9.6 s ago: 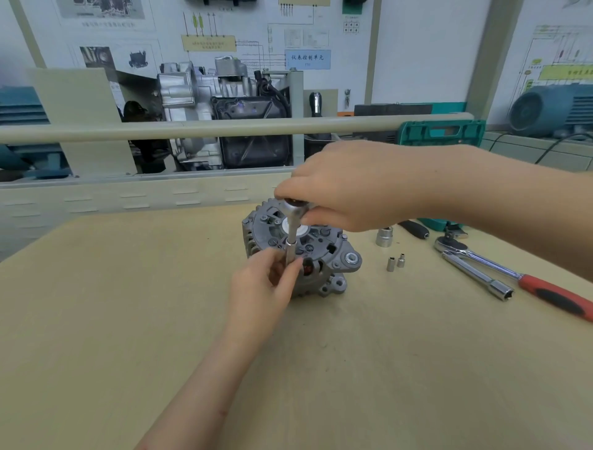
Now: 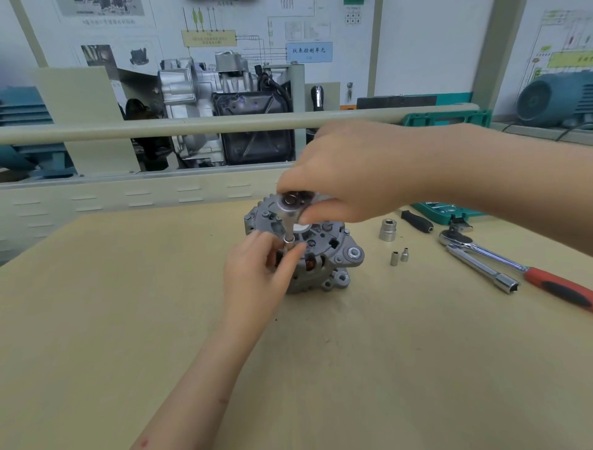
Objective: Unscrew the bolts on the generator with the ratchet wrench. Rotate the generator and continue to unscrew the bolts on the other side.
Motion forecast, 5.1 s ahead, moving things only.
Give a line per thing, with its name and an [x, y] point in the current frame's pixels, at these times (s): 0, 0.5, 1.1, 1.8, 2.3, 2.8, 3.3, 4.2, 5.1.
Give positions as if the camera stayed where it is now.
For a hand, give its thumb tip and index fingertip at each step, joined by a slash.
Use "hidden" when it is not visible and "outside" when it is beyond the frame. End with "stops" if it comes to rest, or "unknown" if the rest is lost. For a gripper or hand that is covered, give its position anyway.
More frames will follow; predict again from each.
green-handled ratchet wrench: [296, 200] [304, 198] [297, 201] [305, 196] [300, 147] [385, 249] [407, 264] stops
long thin bolt: hidden hidden hidden hidden hidden [230, 294] [223, 314] [224, 310] [225, 308]
left hand: [300, 242]/[280, 261] [303, 243]/[282, 261] [302, 245]/[284, 259] [295, 259]/[283, 273] [274, 227]/[273, 244] [234, 270]/[227, 281] [232, 289]/[220, 298] [230, 281]/[220, 296] [301, 261]/[260, 215]
right hand: [288, 205]/[314, 188] [286, 204]/[305, 186] [282, 205]/[303, 190] [281, 213]/[311, 192] [265, 163]/[277, 153] [384, 202]/[365, 211] [412, 214]/[385, 220] [410, 217]/[385, 222] [409, 218]/[383, 222]

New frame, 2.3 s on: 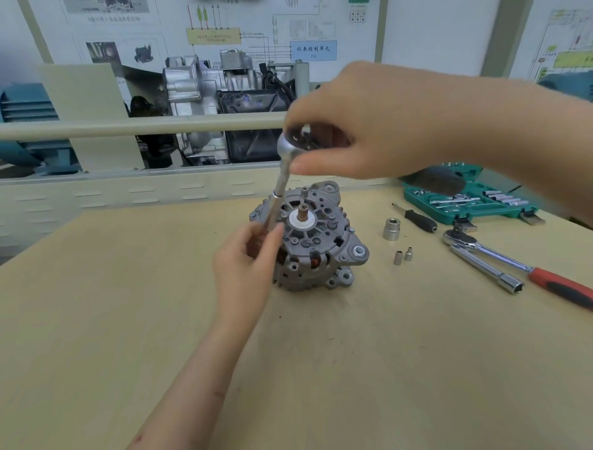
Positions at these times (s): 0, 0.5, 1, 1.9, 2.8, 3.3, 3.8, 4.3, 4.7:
green-handled ratchet wrench: [310, 144] [391, 248] [413, 262] [412, 264] [412, 266] [412, 266] [417, 266] stops
long thin bolt: hidden [235, 291] [228, 311] [230, 307] stops
left hand: [281, 225]/[280, 241] [239, 267]/[232, 278] [237, 286]/[225, 295] [235, 278]/[225, 293] [306, 259]/[266, 213] [294, 257]/[275, 216] [351, 266]/[356, 254] [341, 279]/[337, 267] [314, 276]/[290, 230]
right hand: [276, 160]/[286, 150] [391, 200]/[371, 209] [419, 212]/[391, 218] [416, 216]/[391, 221] [416, 216]/[389, 220] [415, 218]/[390, 222] [420, 217]/[403, 223] [426, 219]/[404, 223] [421, 211]/[398, 222]

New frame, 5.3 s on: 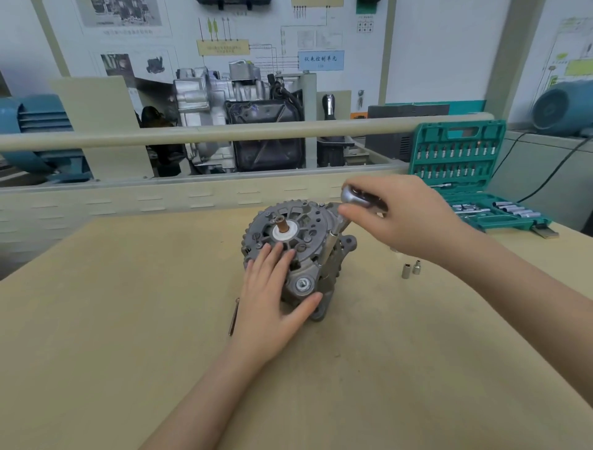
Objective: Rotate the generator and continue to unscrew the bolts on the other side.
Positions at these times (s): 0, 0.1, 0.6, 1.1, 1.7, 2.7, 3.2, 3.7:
green-handled ratchet wrench: [363, 199] [353, 199] [315, 208] [316, 206] [314, 206] [322, 208] [323, 200] [313, 206]
left hand: [320, 291]/[295, 241] [320, 291]/[295, 241] [323, 248]/[322, 242] [344, 264]/[327, 241] [323, 272]/[309, 269] [324, 252]/[326, 261] stops
right hand: [337, 203]/[360, 214] [327, 205]/[349, 212] [295, 226]/[286, 215] [280, 230]/[307, 208] [308, 216]/[315, 213] [302, 230]/[286, 222] [313, 223]/[311, 218] [297, 224]/[298, 219]

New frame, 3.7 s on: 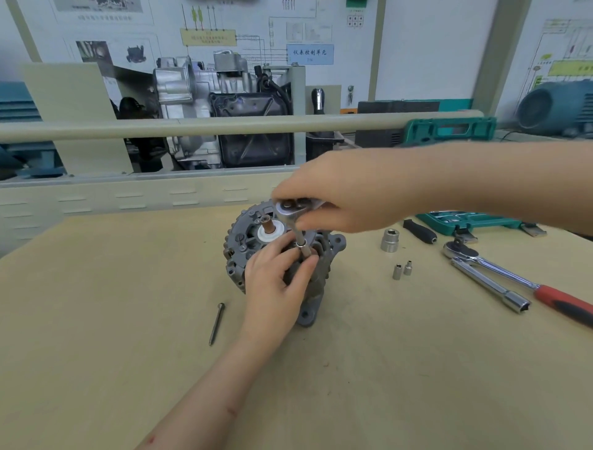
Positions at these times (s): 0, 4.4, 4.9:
green-handled ratchet wrench: [300, 205] [313, 198] [308, 200]
left hand: [312, 252]/[314, 263] [325, 246]/[326, 248] [323, 246]/[319, 248]
right hand: [283, 225]/[285, 219] [305, 210]/[324, 195] [301, 211]/[305, 194]

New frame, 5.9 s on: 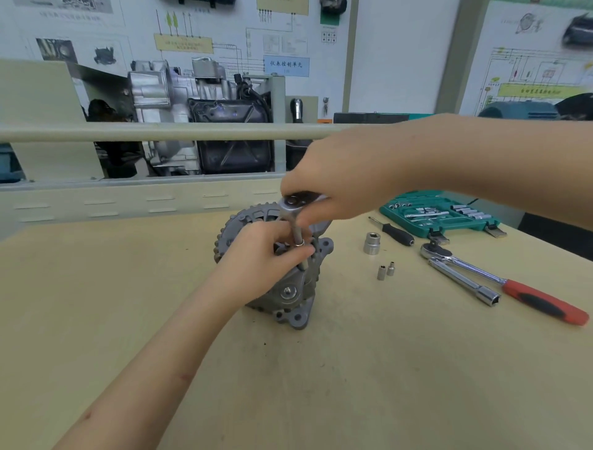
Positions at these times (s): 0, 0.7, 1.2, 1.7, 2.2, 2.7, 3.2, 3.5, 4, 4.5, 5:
green-handled ratchet wrench: [299, 200] [298, 200] [307, 198] [312, 197] [308, 196] [306, 195] [311, 195] [310, 195] [309, 197] [295, 192] [313, 171]
left hand: [314, 243]/[314, 242] [314, 250]/[306, 250] [319, 245]/[307, 241] [320, 242]/[301, 241] [321, 238]/[304, 243] [319, 240]/[301, 241] [321, 240]/[301, 244] [316, 244]/[309, 241] [316, 244]/[307, 241] [309, 241]/[310, 243] [308, 238]/[313, 241]
right hand: [291, 207]/[294, 194] [290, 203]/[298, 191] [298, 199]/[308, 189] [298, 199]/[308, 189] [296, 201]/[303, 188] [289, 198]/[297, 189] [287, 214]/[329, 193] [300, 202]/[301, 191] [303, 205]/[307, 195] [275, 199]/[276, 192] [311, 171]/[285, 164]

